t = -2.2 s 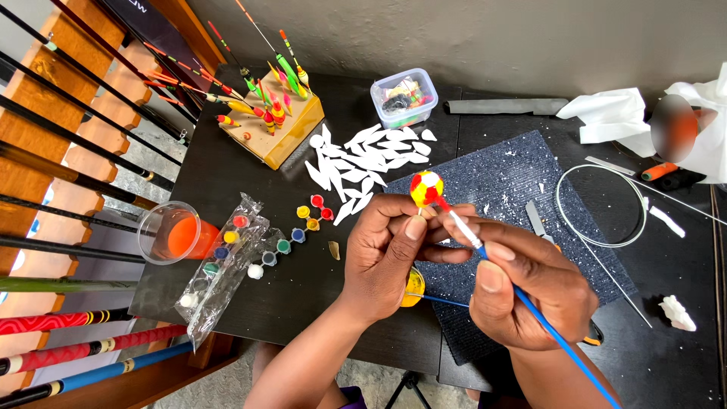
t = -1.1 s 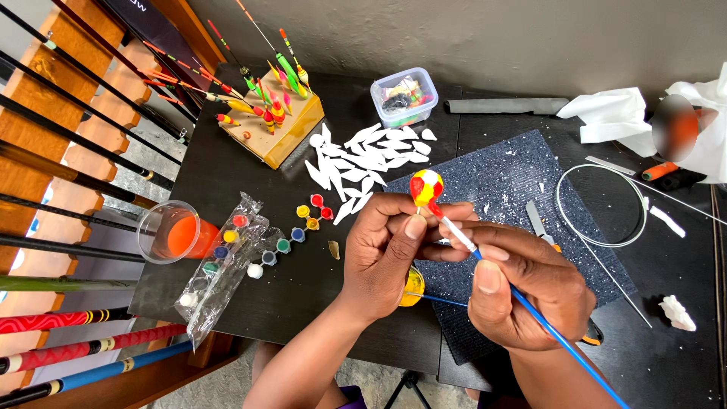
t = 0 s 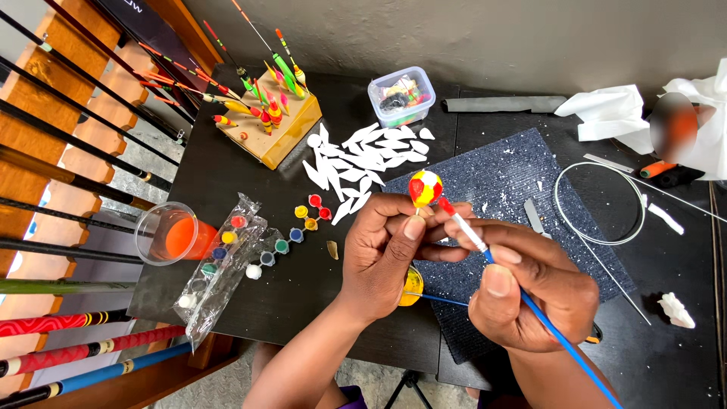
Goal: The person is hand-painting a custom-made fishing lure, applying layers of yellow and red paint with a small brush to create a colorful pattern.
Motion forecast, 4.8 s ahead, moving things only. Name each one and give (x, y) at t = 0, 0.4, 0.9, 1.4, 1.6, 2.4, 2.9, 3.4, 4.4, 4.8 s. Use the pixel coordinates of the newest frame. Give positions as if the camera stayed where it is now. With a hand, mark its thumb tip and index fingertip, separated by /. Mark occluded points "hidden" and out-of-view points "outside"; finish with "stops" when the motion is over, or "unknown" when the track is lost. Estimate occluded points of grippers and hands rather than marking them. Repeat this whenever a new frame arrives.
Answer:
right hand: (500, 275)/(490, 250) (501, 274)/(497, 245) (498, 271)/(495, 245) (495, 272)/(487, 249) (494, 273)/(487, 251) (488, 268)/(475, 248) (484, 265)/(469, 248) (486, 266)/(465, 251) (504, 275)/(495, 248) (502, 282)/(494, 252)

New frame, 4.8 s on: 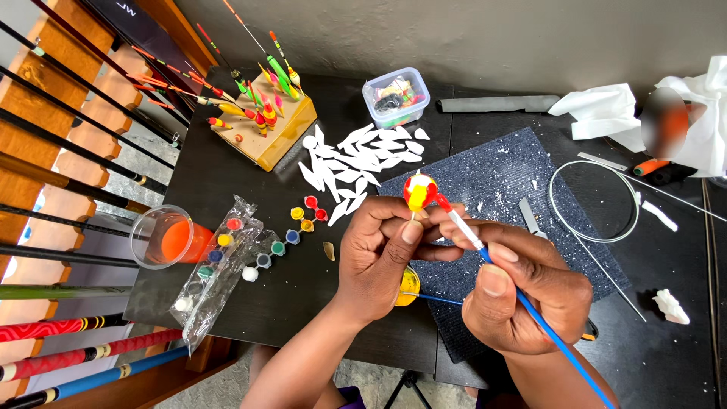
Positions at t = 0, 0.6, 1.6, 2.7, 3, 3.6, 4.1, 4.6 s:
blue paintbrush with red-coated bristles: (528, 307) (527, 306) (512, 307) (509, 312) (516, 310) (521, 304) (520, 310) (514, 311)
right hand: (494, 281)/(487, 251) (494, 280)/(489, 250) (479, 280)/(476, 246) (471, 274)/(457, 253) (486, 281)/(477, 252) (489, 274)/(485, 246) (486, 276)/(480, 248) (480, 274)/(468, 254)

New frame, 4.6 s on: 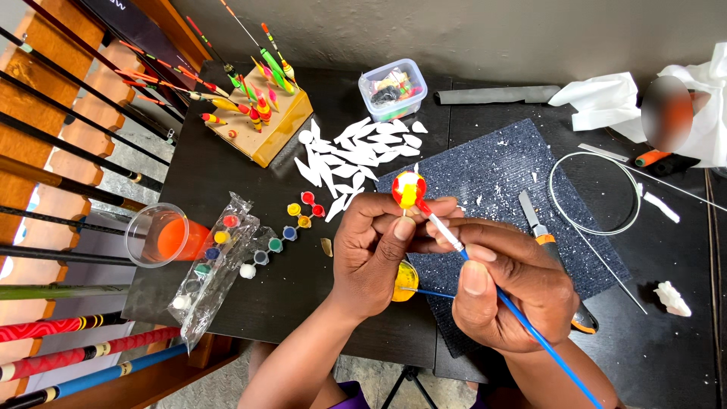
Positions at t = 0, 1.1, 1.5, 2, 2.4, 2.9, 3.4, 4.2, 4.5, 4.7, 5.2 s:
red, yellow and white foam lure on a stick: (408, 190) (391, 187) (390, 203) (411, 218) (343, 209) (314, 272) (345, 276) (352, 276) (338, 265) stops
blue paintbrush with red-coated bristles: (512, 308) (588, 297) (577, 290) (619, 267) (588, 248) (439, 229) (434, 224) (442, 242) (445, 240) (451, 239) (422, 234)
left hand: (404, 226)/(411, 216) (387, 215)/(388, 206) (376, 220)/(379, 217) (397, 229)/(401, 226) (332, 219)/(337, 214) (314, 284)/(316, 282) (335, 284)/(339, 284) (338, 276)/(343, 278) (322, 272)/(332, 275) (325, 276)/(332, 275) (321, 268)/(327, 270)
right hand: (477, 271)/(465, 250) (537, 255)/(529, 259) (517, 274)/(527, 254) (601, 273)/(577, 242) (566, 251)/(584, 237) (433, 223)/(428, 229) (425, 218)/(420, 222) (425, 239)/(412, 239) (426, 242)/(418, 237) (425, 245)/(423, 242) (396, 240)/(397, 237)

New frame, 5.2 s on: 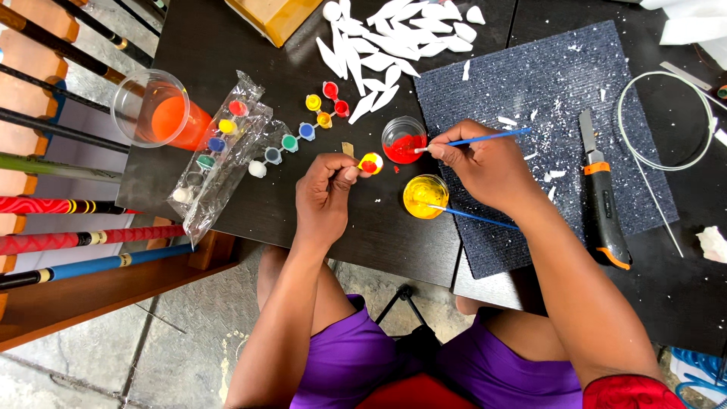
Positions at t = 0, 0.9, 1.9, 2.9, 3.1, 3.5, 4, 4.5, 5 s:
red, yellow and white foam lure on a stick: (370, 164) (384, 162) (396, 198) (400, 199) (399, 196) stops
blue paintbrush with red-coated bristles: (468, 141) (481, 140) (519, 217) (500, 238) (496, 238) (488, 230) (488, 229) (493, 231) (485, 231)
left hand: (348, 166)/(356, 170) (361, 162)/(368, 162) (371, 181)/(381, 189) (376, 175)/(386, 189) stops
right hand: (437, 145)/(437, 142) (446, 151)/(447, 150) (478, 213)/(463, 208) (478, 235)/(468, 227) (470, 232)/(460, 221) (467, 221)/(452, 211) (461, 218)/(446, 211) (466, 219)/(450, 212) (462, 224)/(447, 214)

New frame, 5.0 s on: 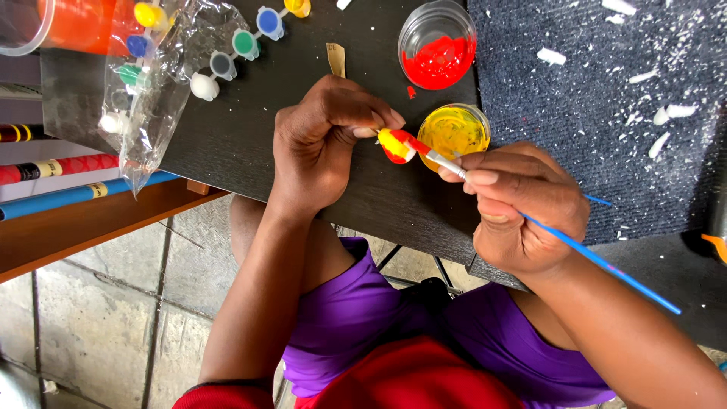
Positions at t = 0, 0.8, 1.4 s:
blue paintbrush with red-coated bristles: (535, 222) (557, 229) (546, 231)
right hand: (496, 206)/(476, 181) (514, 213)/(489, 191) (501, 211)/(476, 189)

